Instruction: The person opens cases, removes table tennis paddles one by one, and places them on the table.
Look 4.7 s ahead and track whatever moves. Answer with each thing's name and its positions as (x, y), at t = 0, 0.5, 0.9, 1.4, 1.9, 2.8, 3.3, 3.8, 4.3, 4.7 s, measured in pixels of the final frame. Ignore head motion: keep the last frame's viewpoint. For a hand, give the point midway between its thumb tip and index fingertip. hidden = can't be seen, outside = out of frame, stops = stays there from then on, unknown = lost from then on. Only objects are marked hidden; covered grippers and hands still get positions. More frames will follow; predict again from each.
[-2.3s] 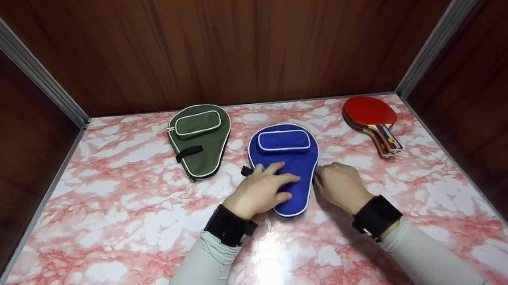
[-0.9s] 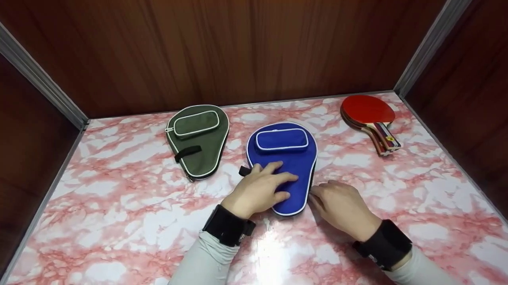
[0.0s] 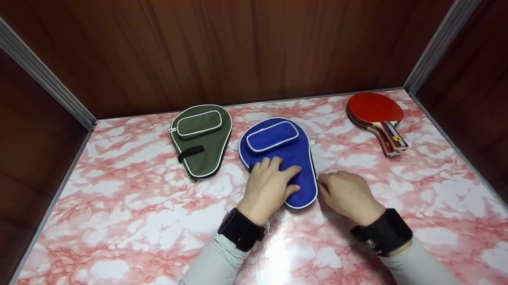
left hand: (304, 174) (300, 173) (300, 174) (300, 173) (300, 173) (300, 173) (300, 173) (295, 172) (285, 170) (285, 169)
right hand: (325, 185) (327, 187) (329, 194) (325, 207) (313, 214) (292, 211) (299, 209) (320, 175) (312, 174) (306, 172)

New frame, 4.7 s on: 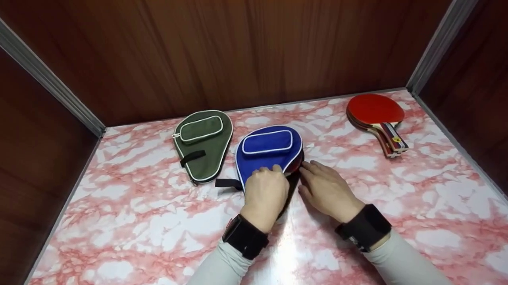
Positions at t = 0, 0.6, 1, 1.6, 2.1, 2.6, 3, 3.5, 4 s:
blue paddle case: (269, 165) (267, 164) (261, 167) (249, 171) (247, 171) stops
left hand: (282, 172) (268, 168) (244, 177) (214, 174) (212, 180) (214, 180) (216, 180) stops
right hand: (304, 174) (305, 172) (304, 171) (303, 171) (303, 170) (288, 177) (275, 188) (284, 189) (288, 185)

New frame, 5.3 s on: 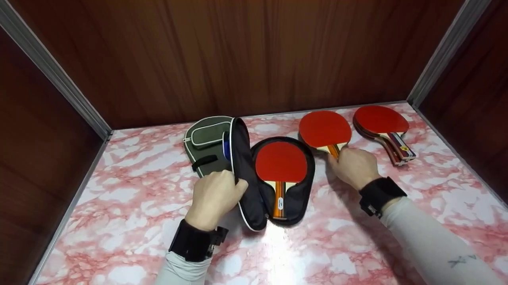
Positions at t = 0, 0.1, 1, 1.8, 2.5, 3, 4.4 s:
right hand: (341, 158) (342, 157) (341, 157) (342, 158) (336, 157) (290, 191) (290, 199)

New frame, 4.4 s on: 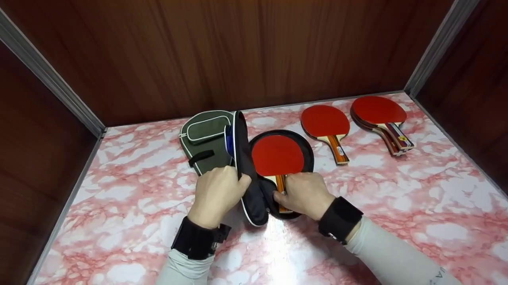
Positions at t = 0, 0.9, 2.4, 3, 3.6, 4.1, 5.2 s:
blue paddle case: (266, 172) (267, 172) (269, 172) (269, 172) (270, 171) (269, 172) (281, 167)
red paddle with orange handle: (278, 164) (280, 161) (324, 123) (329, 121) stops
left hand: (242, 181) (245, 181) (245, 181) (246, 181) (246, 182) (246, 181) (284, 173)
right hand: (289, 192) (296, 187) (338, 147) (341, 142) (340, 144) (341, 145) (345, 145)

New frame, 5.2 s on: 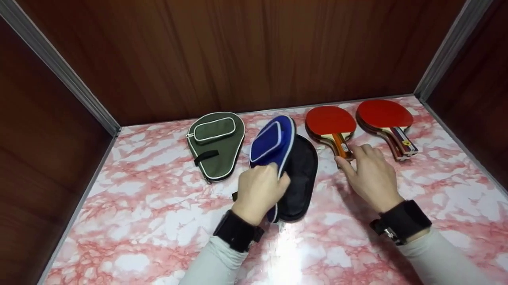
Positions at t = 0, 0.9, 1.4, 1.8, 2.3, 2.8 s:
blue paddle case: (280, 169) (285, 174) (287, 173) (285, 171) (277, 148) (267, 137)
left hand: (283, 174) (300, 187) (308, 197) (301, 205) (295, 175) (285, 160)
right hand: (346, 149) (339, 152) (339, 152) stops

